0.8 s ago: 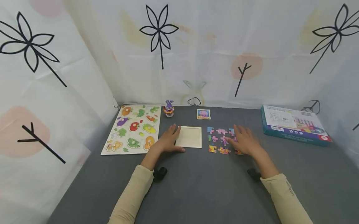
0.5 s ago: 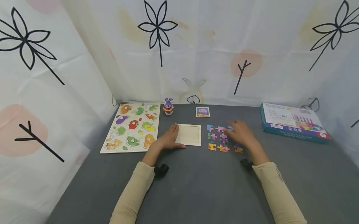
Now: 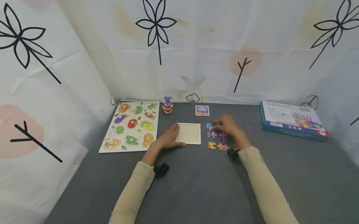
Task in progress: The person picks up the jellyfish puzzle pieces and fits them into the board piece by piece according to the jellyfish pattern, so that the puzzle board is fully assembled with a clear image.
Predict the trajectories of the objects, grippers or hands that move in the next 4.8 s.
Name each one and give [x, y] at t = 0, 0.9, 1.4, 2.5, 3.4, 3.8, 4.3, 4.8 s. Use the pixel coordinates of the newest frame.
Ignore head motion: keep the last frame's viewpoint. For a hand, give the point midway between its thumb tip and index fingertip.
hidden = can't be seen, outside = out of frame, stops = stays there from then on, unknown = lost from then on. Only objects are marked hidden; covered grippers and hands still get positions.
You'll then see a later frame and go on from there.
light blue corner puzzle piece: [209, 126] [209, 126] [197, 120] [180, 126] stops
right hand: [212, 125] [211, 125] [199, 120] [182, 126] [224, 125] [223, 128] stops

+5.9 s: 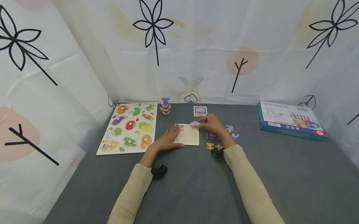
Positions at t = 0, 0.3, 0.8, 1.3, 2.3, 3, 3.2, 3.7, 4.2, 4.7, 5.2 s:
pink edge puzzle piece: [195, 124] [188, 127] stops
blue and pink corner puzzle piece: [230, 128] [230, 128] [230, 128] [230, 128] [230, 128] [229, 127] [229, 127] [227, 126] [210, 122] [194, 128] [193, 128]
right hand: [198, 124] [191, 128] [187, 128] [186, 129] [232, 125] [232, 128] [232, 127] [230, 126] [212, 122] [194, 127] [191, 129]

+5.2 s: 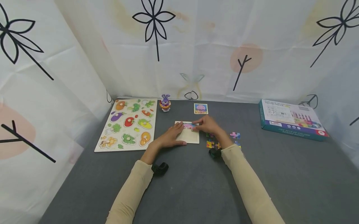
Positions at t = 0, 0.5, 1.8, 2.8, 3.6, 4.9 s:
green and purple edge puzzle piece: hidden hidden [211, 135] [212, 139] [212, 138] [182, 131]
right hand: [192, 127] [193, 127] [212, 134] [214, 133] [213, 138] [183, 132]

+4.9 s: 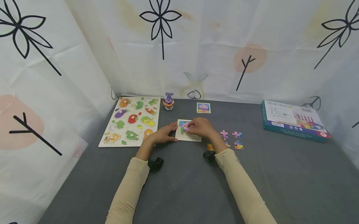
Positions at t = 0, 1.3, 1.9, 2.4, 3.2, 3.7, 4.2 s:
right hand: [186, 130] [180, 128] [207, 125] [226, 132] stops

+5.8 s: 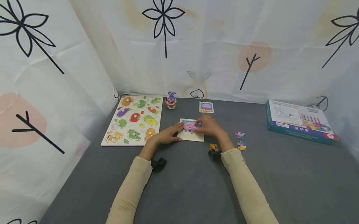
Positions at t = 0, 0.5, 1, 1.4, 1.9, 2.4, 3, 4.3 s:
pink and blue edge puzzle piece: [241, 135] [241, 135] [241, 135] [241, 135] [241, 135] [241, 135] [240, 134] [227, 128]
right hand: [194, 129] [190, 129] [189, 130] [190, 128] [224, 127] [242, 134] [244, 136] [230, 130]

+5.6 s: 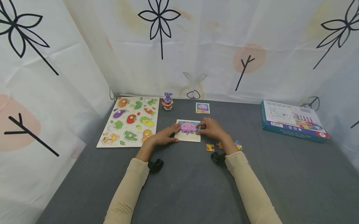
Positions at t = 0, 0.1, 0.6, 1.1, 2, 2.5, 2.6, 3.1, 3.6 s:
right hand: [195, 131] [195, 130] [193, 131] [193, 131] [212, 148] stops

